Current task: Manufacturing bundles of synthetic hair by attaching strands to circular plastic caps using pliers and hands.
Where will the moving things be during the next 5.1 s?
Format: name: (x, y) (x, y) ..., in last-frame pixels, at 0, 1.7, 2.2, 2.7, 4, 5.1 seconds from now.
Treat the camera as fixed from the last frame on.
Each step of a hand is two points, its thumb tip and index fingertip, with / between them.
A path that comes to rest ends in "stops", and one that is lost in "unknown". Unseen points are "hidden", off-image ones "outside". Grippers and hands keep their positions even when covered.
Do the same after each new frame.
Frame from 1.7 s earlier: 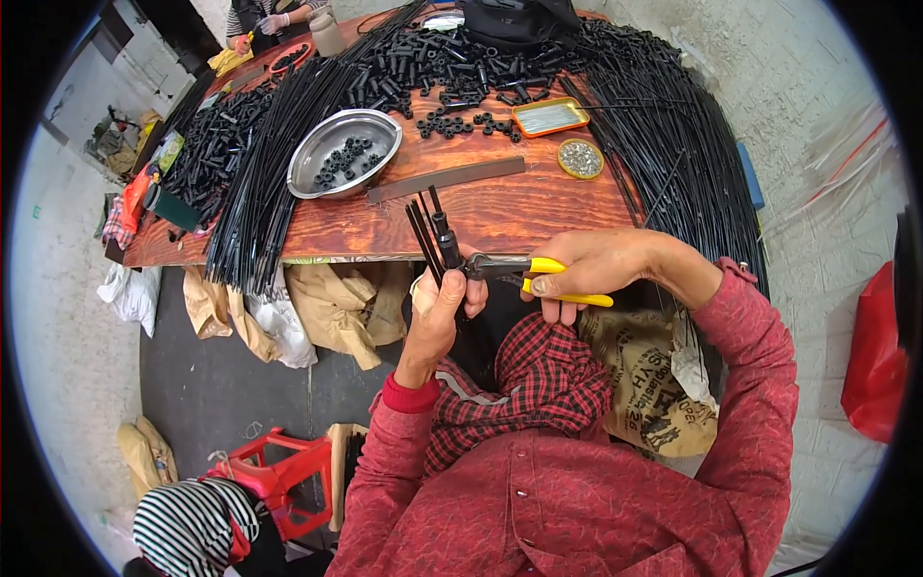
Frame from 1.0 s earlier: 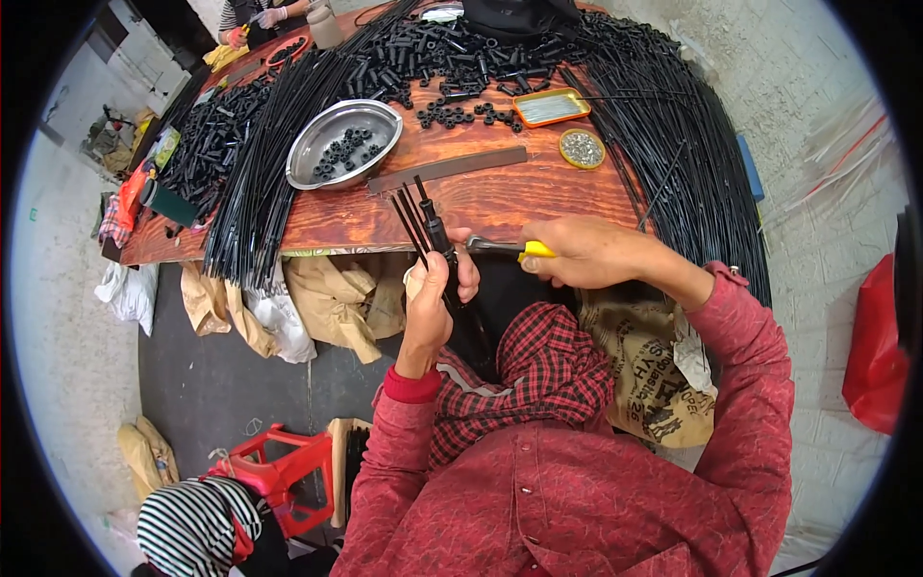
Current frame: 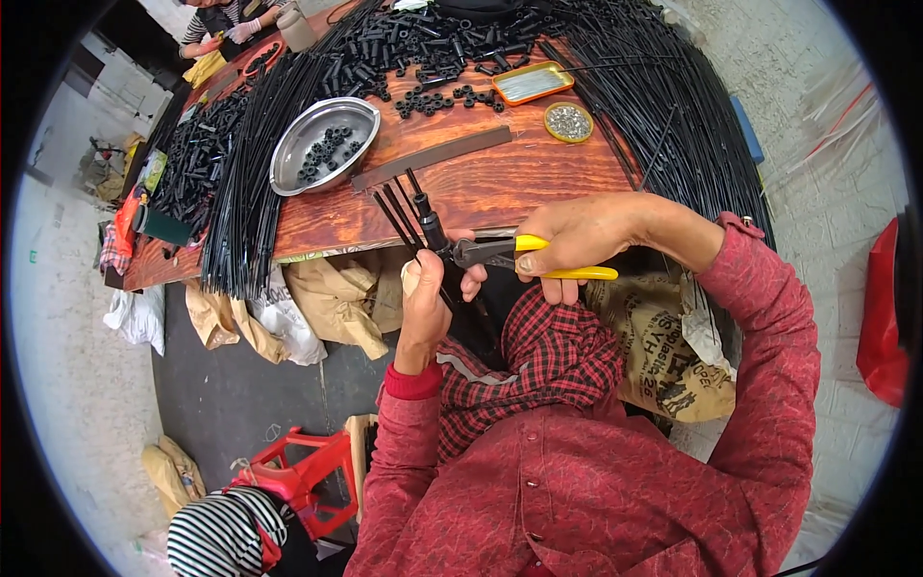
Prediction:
yellow-handled pliers: (528, 257) (523, 253) (528, 267) (514, 275) (503, 258) (558, 182)
bundle of thin black rods: (444, 264) (442, 263) (443, 267) (436, 269) (429, 252) (287, 289)
left hand: (420, 246)/(466, 233) (417, 250)/(464, 230) (416, 256)/(465, 247) (414, 254)/(457, 247) (411, 240)/(450, 236) (243, 258)/(276, 242)
right hand: (523, 268)/(537, 280) (520, 269)/(531, 266) (513, 271)/(540, 289) (498, 281)/(523, 296) (491, 265)/(511, 269) (516, 345)/(524, 339)

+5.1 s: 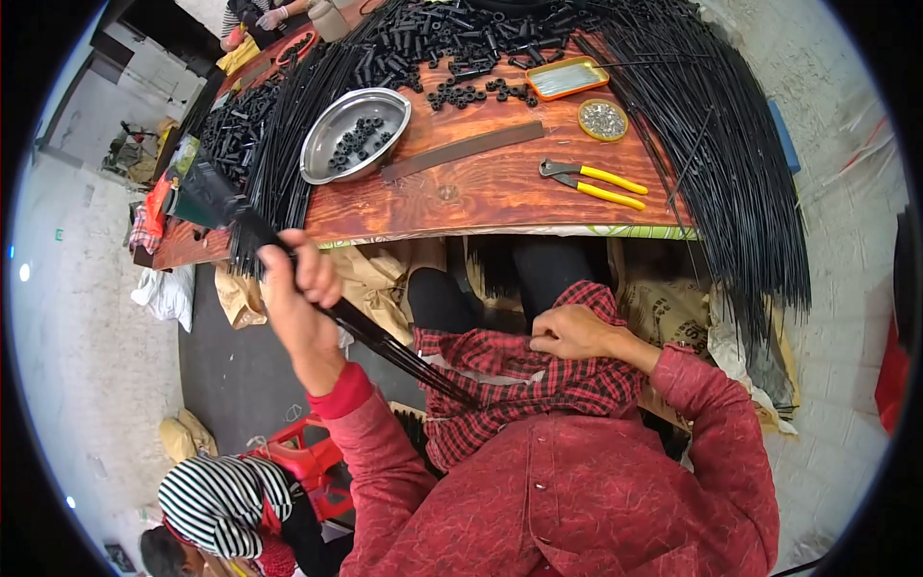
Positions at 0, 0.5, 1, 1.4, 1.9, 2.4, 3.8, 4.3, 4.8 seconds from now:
bundle of thin black rods: (306, 281) (242, 338) (185, 328) (348, 322) (575, 313) (536, 298) (483, 271) (479, 255) (481, 257)
left hand: (263, 250)/(297, 235) (193, 332)/(216, 297) (157, 336)/(194, 293) (252, 323)/(266, 298) (521, 310)/(537, 310) (517, 341)/(534, 336) (464, 215)/(426, 145) (457, 220)/(392, 134) (478, 234)/(410, 137)
right hand: (537, 348)/(546, 342) (625, 361)/(633, 354) (638, 343)/(653, 341) (540, 352)/(535, 323) (562, 302)/(547, 307) (497, 304)/(491, 325) (459, 301)/(473, 313) (485, 272)/(471, 245) (488, 201)/(479, 208)

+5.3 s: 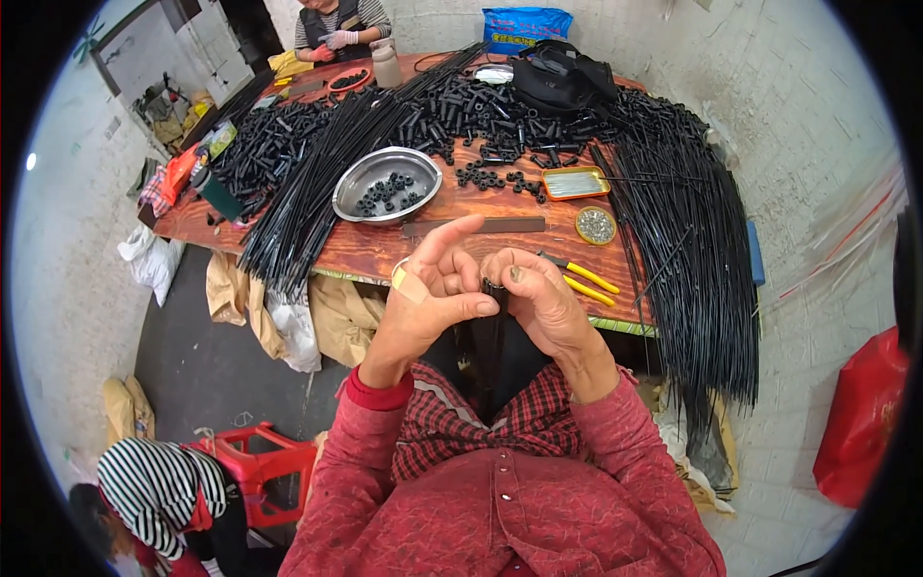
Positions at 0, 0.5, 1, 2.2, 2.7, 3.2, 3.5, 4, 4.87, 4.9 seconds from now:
bundle of thin black rods: (493, 320) (496, 329) (491, 324) (473, 325) (479, 333) (480, 333) (483, 332) (487, 339) (515, 315) (516, 309)
left hand: (492, 309)/(475, 219) (490, 319)/(484, 226) (485, 310)/(480, 245) (463, 303)/(457, 289) (469, 316)/(451, 302) (469, 317)/(462, 303) (477, 313)/(462, 303) (477, 341)/(466, 329) (515, 301)/(504, 291) (517, 298)/(505, 287)
right hand: (505, 269)/(490, 282) (515, 271)/(514, 292) (510, 271)/(502, 292) (479, 307)/(470, 300) (471, 322)/(474, 314) (481, 323)/(478, 313) (484, 316)/(472, 305) (489, 339)/(477, 324) (512, 312)/(515, 302) (512, 307)/(515, 298)

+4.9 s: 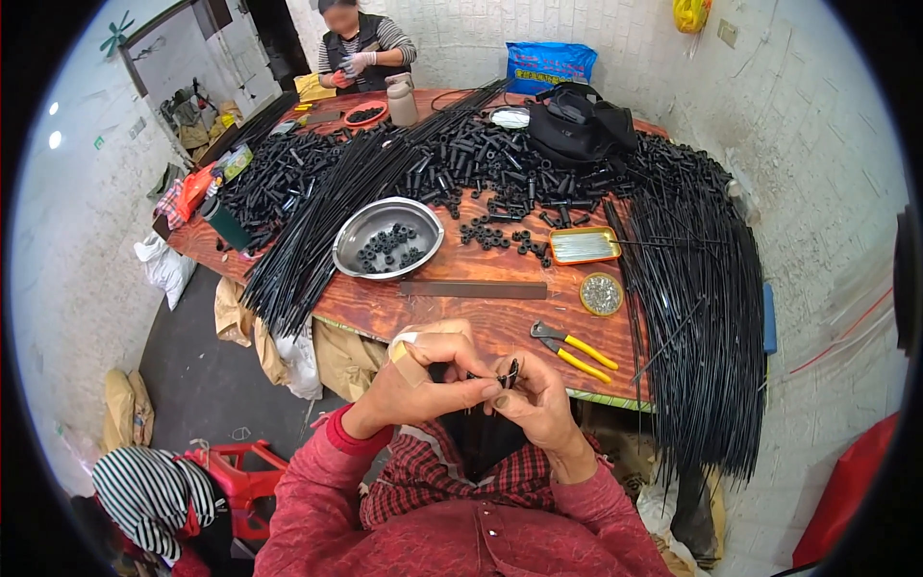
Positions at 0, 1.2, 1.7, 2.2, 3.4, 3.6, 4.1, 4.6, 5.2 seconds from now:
bundle of thin black rods: (493, 401) (533, 372) (493, 380) (498, 380) (529, 376) (526, 375) (488, 372) (473, 374) (500, 375)
black plastic tube sleeve: hidden (507, 211) (463, 248) (475, 223) (475, 228) (475, 229) (459, 291) (469, 262) (498, 208)
black plastic tube sleeve: hidden hidden hidden hidden (488, 225) (493, 226) (487, 291) (489, 265) hidden
left hand: (493, 394)/(483, 381) (503, 210)/(507, 206) (454, 243)/(467, 242) (492, 227)/(487, 228) (494, 230)/(490, 221) (492, 232)/(493, 227) (480, 289)/(494, 292) (491, 271)/(483, 270) (509, 221)/(503, 205)
right hand: (491, 397)/(497, 386) (537, 356)/(531, 350) (502, 359)/(503, 352) (504, 366)/(508, 362) (536, 364)/(537, 359) (539, 363)/(531, 357) (494, 353)/(496, 348) (482, 353)/(490, 352) (517, 352)/(517, 344)

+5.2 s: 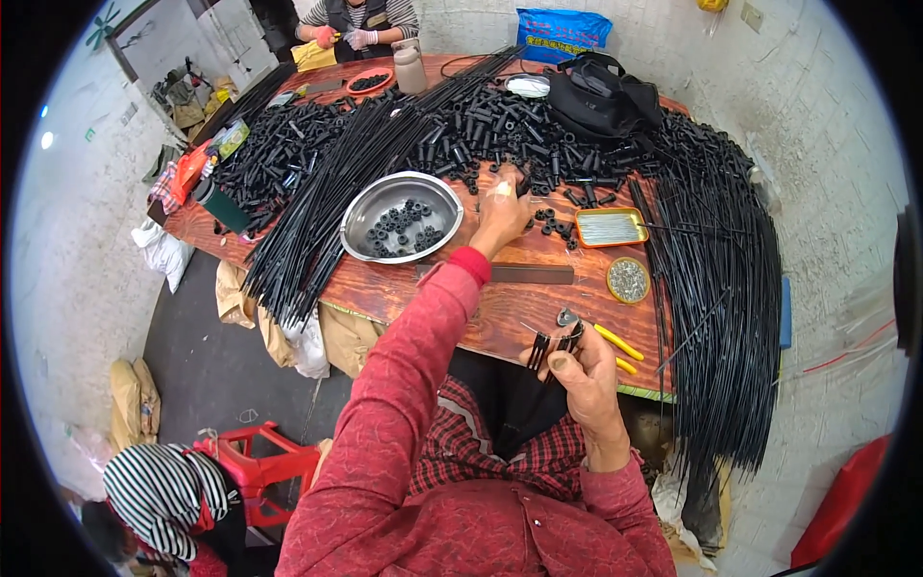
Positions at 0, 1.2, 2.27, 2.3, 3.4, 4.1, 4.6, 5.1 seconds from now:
bundle of thin black rods: (539, 375) (543, 365) (514, 381) (515, 381) (510, 373) (503, 375) stops
black plastic tube sleeve: (524, 183) (540, 194) stops
round black plastic cap: hidden hidden (480, 270) (488, 279) (512, 306) (508, 328) (513, 333) (510, 339)
left hand: (536, 198)/(530, 180) (431, 233)/(432, 220) (462, 267)/(477, 252) (469, 277)/(485, 261) (496, 308)/(519, 287) (493, 330)/(506, 315) (495, 336)/(503, 320) (499, 344)/(497, 325)
right hand: (561, 352)/(557, 340) (558, 344)/(554, 334) (527, 361)/(523, 350) (526, 361)/(523, 351) (517, 360)/(514, 349) (509, 364)/(506, 350) stops

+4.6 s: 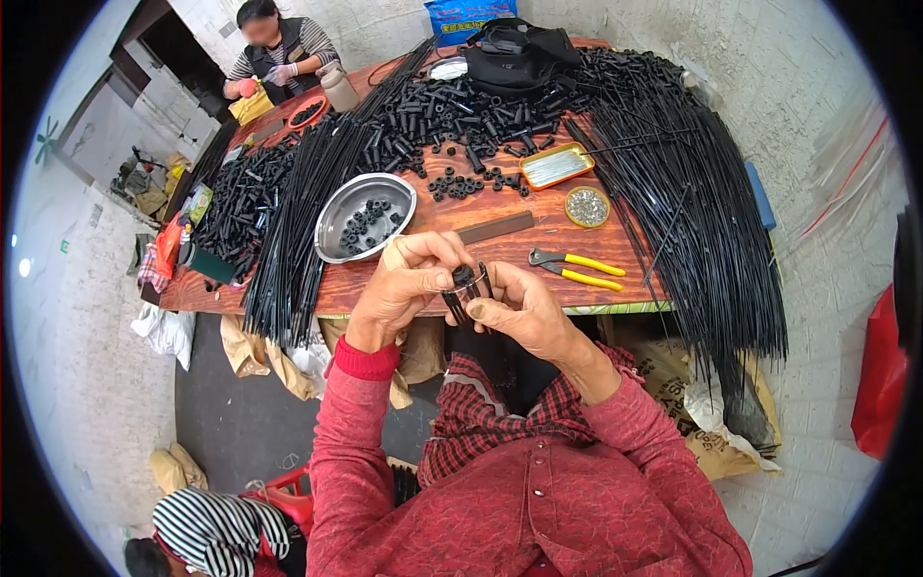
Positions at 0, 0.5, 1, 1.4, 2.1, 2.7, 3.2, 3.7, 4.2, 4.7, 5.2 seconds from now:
bundle of thin black rods: (473, 317) (472, 319) (475, 319) (478, 319) (481, 318) (484, 327) (483, 347) (476, 353) (472, 347) (474, 348) (471, 341)
round black plastic cap: (463, 274) (462, 279) (464, 280) (465, 275) (462, 270) (465, 275) (468, 299) (460, 300) (449, 295) (446, 306) (447, 294)
left hand: (446, 280)/(452, 266) (450, 285)/(448, 272) (447, 287)/(452, 273) (422, 297)/(450, 256) (450, 291)/(451, 245) (454, 296)/(452, 255) (453, 307)/(449, 274) (451, 320)/(448, 289) (445, 314)/(446, 279) (437, 331)/(440, 296) (440, 310)/(443, 275)
right hand: (471, 306)/(465, 296) (471, 309)/(462, 296) (474, 305)/(461, 291) (475, 299)/(461, 282) (477, 296)/(462, 281) (478, 297)/(470, 289) (480, 317)/(477, 312) (471, 319)/(464, 312) (467, 317)/(457, 300) (457, 333)/(454, 324) (455, 317)/(454, 315)

